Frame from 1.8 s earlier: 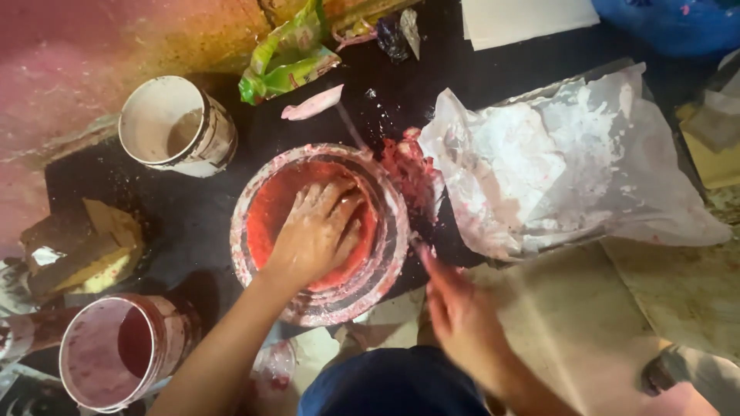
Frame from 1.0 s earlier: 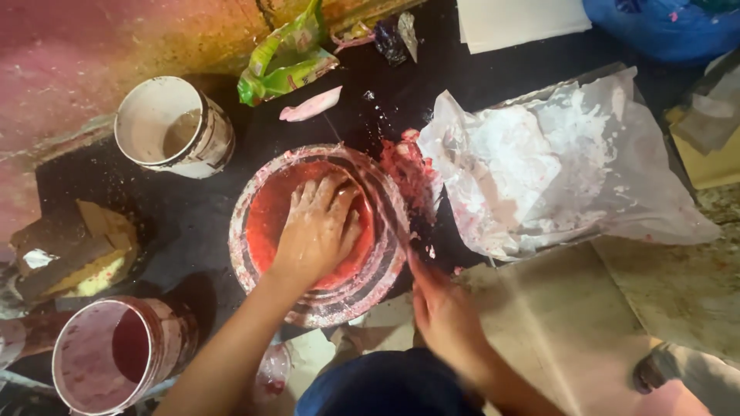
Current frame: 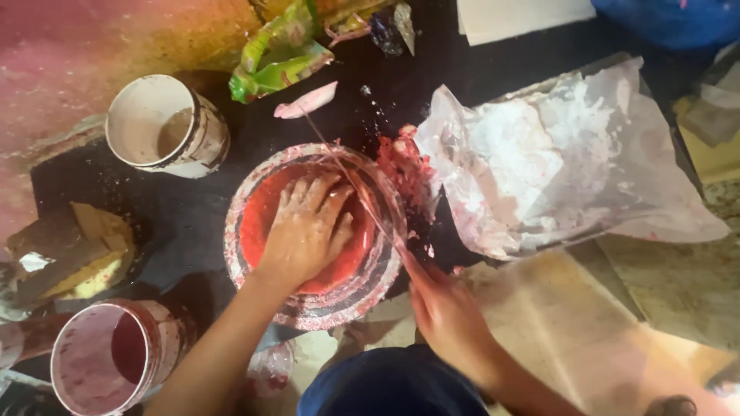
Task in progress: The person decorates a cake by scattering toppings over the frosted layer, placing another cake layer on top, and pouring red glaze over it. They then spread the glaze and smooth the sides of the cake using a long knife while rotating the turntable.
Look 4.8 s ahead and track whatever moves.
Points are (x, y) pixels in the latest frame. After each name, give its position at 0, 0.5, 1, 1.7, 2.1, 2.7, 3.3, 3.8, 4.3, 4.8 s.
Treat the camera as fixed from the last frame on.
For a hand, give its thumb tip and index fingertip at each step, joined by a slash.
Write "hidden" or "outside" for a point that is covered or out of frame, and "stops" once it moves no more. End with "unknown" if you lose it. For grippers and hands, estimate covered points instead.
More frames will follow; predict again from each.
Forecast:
long knife with wooden handle: (399, 245) (419, 271) (413, 251) (396, 250) (434, 223) (390, 242) (432, 212) (403, 193) (356, 270) (299, 242)
left hand: (350, 222)/(348, 187) (345, 228)/(348, 193) (349, 226)/(347, 193) (352, 228)/(354, 196) (354, 234)/(359, 207) (351, 230)/(353, 199) (337, 287)/(340, 268) (394, 320)/(404, 319) (354, 351)/(367, 343) (297, 408)/(313, 372)
right hand: (413, 290)/(404, 248) (439, 318)/(430, 274) (436, 303)/(427, 258) (408, 289)/(400, 246) (444, 250)/(438, 217) (404, 287)/(395, 243) (435, 235)/(430, 211) (406, 201)/(395, 203) (442, 7)/(420, 32) (397, 195)/(391, 202)

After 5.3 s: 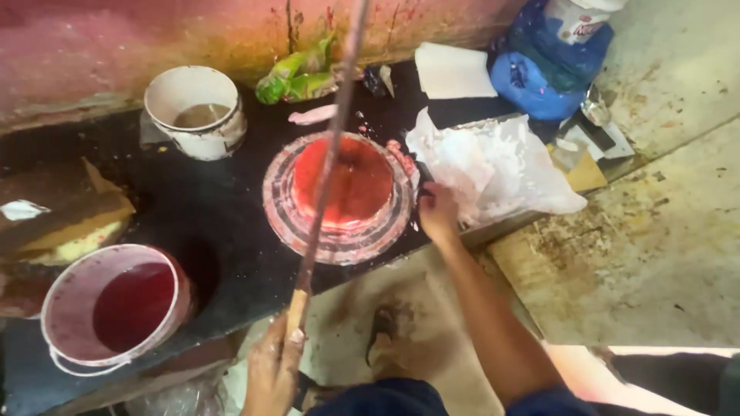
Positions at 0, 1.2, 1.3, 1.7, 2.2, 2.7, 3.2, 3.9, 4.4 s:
long knife with wooden handle: (326, 179) (438, 234) (435, 233) (441, 238) (481, 253) (438, 262) (417, 245) (419, 230) (417, 243)
red glazed layer cake: (342, 181) (337, 186) (334, 186) (334, 189) (327, 188) stops
left hand: (298, 328)/(295, 307) (282, 247)/(298, 251) (264, 241)/(286, 240) (286, 256)/(300, 253) (289, 257)/(298, 263) (295, 249)/(302, 256) (307, 262)/(316, 263) (293, 258)/(303, 255) (283, 250)/(290, 249)
right hand: (415, 196)/(413, 190) (439, 239)/(432, 216) (439, 241)/(432, 218) (442, 244)/(435, 221) (487, 270)/(480, 241) (427, 249)/(424, 213) (407, 230)/(404, 199) (408, 214)/(410, 183) (403, 220)/(397, 193)

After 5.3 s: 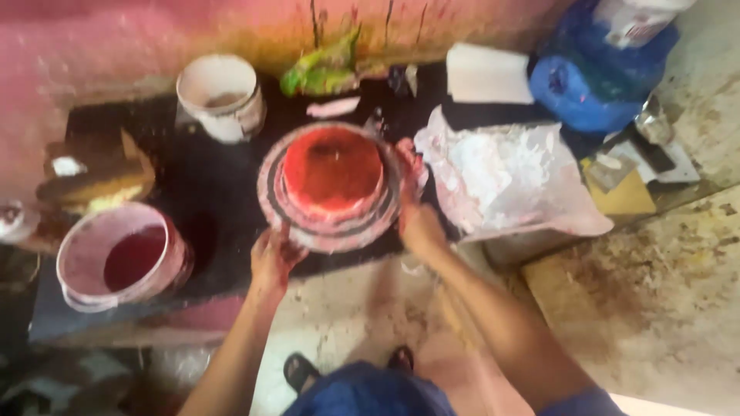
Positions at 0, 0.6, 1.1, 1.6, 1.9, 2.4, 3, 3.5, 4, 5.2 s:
long knife with wooden handle: (421, 237) (387, 233) (378, 305) (438, 280) (439, 290) (437, 295) (434, 306) (390, 323) (435, 285) (421, 288)
round cake turntable: (331, 187) (300, 209) (308, 190) (318, 200) (326, 190) (322, 188) (323, 193) (333, 183) (319, 195) (321, 186)
red glazed layer cake: (332, 171) (299, 193) (308, 175) (319, 183) (328, 173) (320, 173) (325, 176) (334, 168) (320, 180) (320, 170)
left hand: (279, 230)/(283, 233) (328, 275)/(338, 272) (182, 234)/(192, 237) (316, 264)/(329, 265) (270, 230)/(286, 232) (282, 231)/(297, 237) (311, 253)/(326, 260) (296, 253)/(305, 258) (269, 240)/(279, 246) (325, 254)/(336, 255)
right hand: (404, 218)/(418, 176) (388, 242)/(384, 206) (393, 308)/(369, 277) (441, 295)/(436, 265) (439, 303)/(434, 270) (437, 305)/(430, 274) (436, 317)/(427, 284) (399, 336)/(383, 304) (442, 302)/(437, 267) (419, 297)/(414, 262)

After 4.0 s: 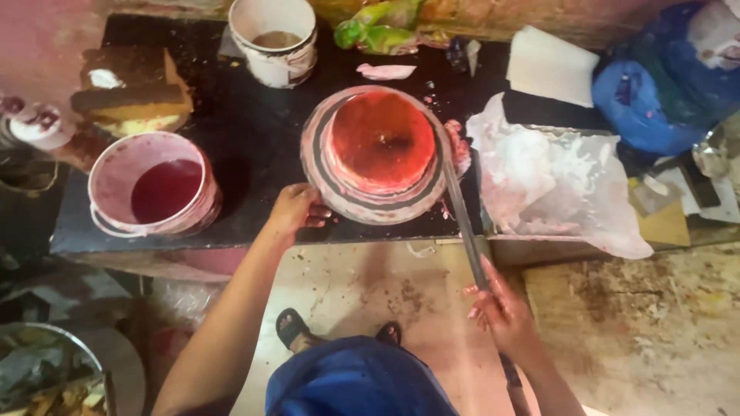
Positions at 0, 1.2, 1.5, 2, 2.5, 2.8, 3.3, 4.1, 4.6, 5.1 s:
long knife with wooden handle: (479, 277) (463, 277) (450, 305) (454, 307) (446, 299) (475, 276) (467, 293) (506, 266) (612, 202) (574, 220)
round cake turntable: (376, 155) (385, 147) (391, 146) (391, 146) (391, 146) (388, 144) (385, 150) (393, 147) stops
red glazed layer cake: (382, 140) (392, 129) (398, 129) (398, 129) (398, 129) (399, 128) (393, 135) (402, 133) stops
paper-lined tray of white cream: (550, 181) (550, 181) (550, 181) (550, 181) (550, 181) (550, 181) (550, 181) (550, 181) (550, 181) (568, 175)
left hand: (315, 190)/(322, 198) (373, 219)/(380, 222) (368, 228)/(374, 227) (336, 221)/(343, 223) (322, 214)/(304, 204) (386, 188)/(337, 139) (373, 197)/(345, 147) (423, 159)/(444, 170) (505, 201)/(486, 182) (505, 187)/(497, 173)
right hand: (483, 295)/(485, 260) (459, 285)/(462, 249) (457, 322)/(450, 282) (461, 317)/(444, 287) (464, 318)/(447, 290) (476, 295)/(481, 268) (462, 307)/(472, 278) (526, 281)/(514, 264) (609, 211)/(610, 188) (569, 212)/(563, 192)

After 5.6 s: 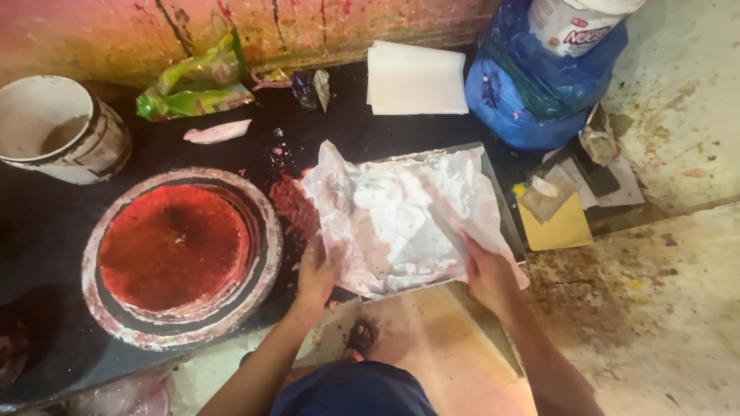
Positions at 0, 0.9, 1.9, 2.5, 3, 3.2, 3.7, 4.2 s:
long knife with wooden handle: (472, 252) (442, 288) (516, 275) (544, 320) (447, 235) (412, 258) (315, 307) (393, 269)
paper-lined tray of white cream: (414, 220) (409, 220) (402, 220) (400, 213) (390, 223) stops
left hand: (338, 246)/(335, 231) (328, 247)/(331, 236) (328, 271)/(326, 256) (325, 275)/(320, 258) (418, 356)/(415, 355) (345, 359)/(357, 348) (244, 411)/(257, 409) (325, 369)/(333, 352)
right hand: (470, 259)/(463, 232) (432, 281)/(426, 252) (476, 253)/(472, 241) (505, 300)/(490, 272) (457, 230)/(445, 233) (472, 204)/(461, 205) (425, 253)/(428, 244) (406, 301)/(402, 279)

